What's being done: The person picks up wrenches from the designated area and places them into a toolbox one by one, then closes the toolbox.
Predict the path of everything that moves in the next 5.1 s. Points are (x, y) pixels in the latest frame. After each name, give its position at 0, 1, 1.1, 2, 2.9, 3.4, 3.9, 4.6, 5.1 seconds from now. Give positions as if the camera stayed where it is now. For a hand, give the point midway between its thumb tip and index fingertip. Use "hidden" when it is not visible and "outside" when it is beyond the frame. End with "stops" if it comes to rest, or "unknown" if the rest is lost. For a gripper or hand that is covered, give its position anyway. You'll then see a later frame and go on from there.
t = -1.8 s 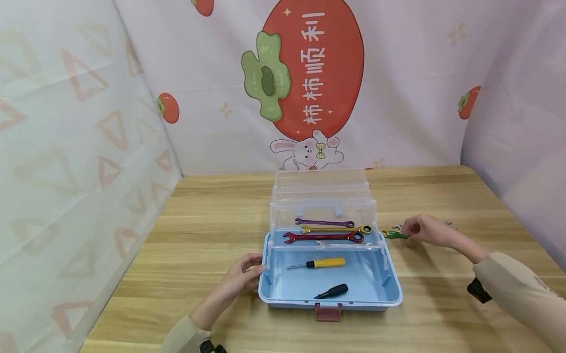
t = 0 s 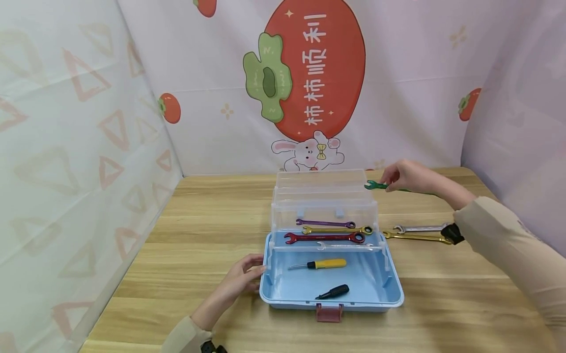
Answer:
green wrench: (396, 187) (359, 183) (356, 183) (329, 189) (323, 201) stops
right hand: (386, 190) (344, 184) (341, 184) (312, 191) (303, 203) (304, 204) (304, 203) (304, 203) (306, 198)

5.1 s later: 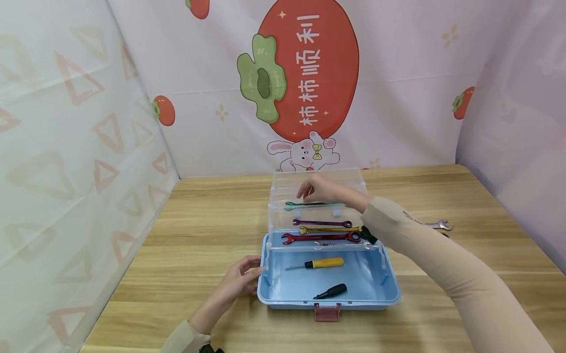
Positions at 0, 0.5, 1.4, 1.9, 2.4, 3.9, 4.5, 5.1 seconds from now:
right hand: (301, 200) (315, 196) (361, 195) (389, 209) (402, 224) (406, 236) stops

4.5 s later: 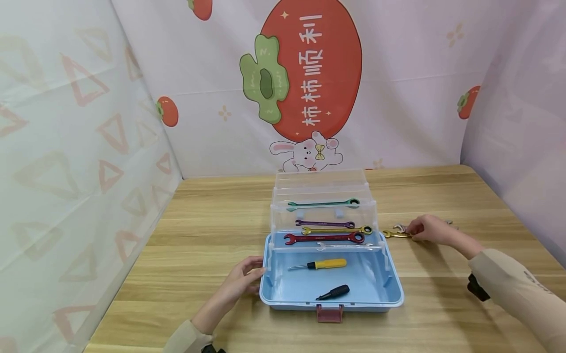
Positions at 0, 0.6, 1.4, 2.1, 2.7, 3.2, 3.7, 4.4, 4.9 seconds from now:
gold wrench: (404, 235) (406, 236) (409, 239) (418, 209) (397, 182) (369, 175) (346, 179) (333, 189) (332, 194)
right hand: (412, 238) (413, 239) (416, 242) (417, 212) (395, 184) (363, 177) (338, 180) (326, 191) (327, 196)

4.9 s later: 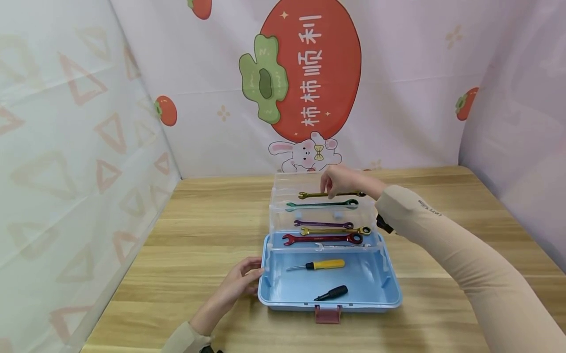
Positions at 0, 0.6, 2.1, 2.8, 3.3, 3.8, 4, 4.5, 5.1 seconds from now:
right hand: (326, 196) (326, 199) (326, 200) (327, 198) (332, 191) (351, 185) (361, 184) (383, 189) (398, 204)

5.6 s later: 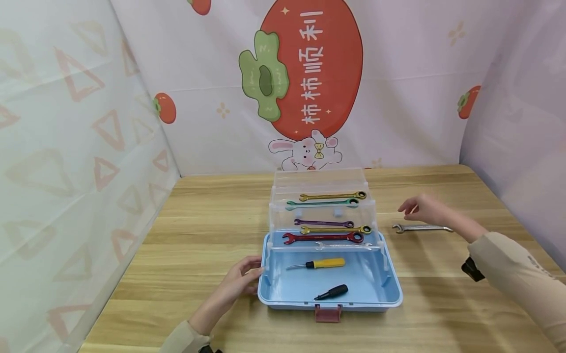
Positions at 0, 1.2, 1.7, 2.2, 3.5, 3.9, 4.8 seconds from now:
silver wrench: (423, 227) (410, 228) (411, 228) (412, 228) (415, 228) (421, 221) (423, 199)
right hand: (405, 216) (414, 229) (414, 230) (414, 231) (419, 231) (421, 224) (411, 200)

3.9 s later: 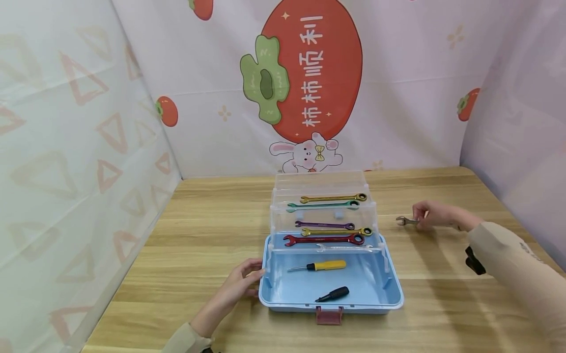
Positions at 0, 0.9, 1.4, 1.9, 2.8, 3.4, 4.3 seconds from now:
silver wrench: (421, 223) (422, 200) (412, 184) (390, 171) (336, 170) (316, 176) (310, 184)
right hand: (421, 226) (411, 202) (401, 185) (382, 173) (337, 171) (315, 177) (310, 185)

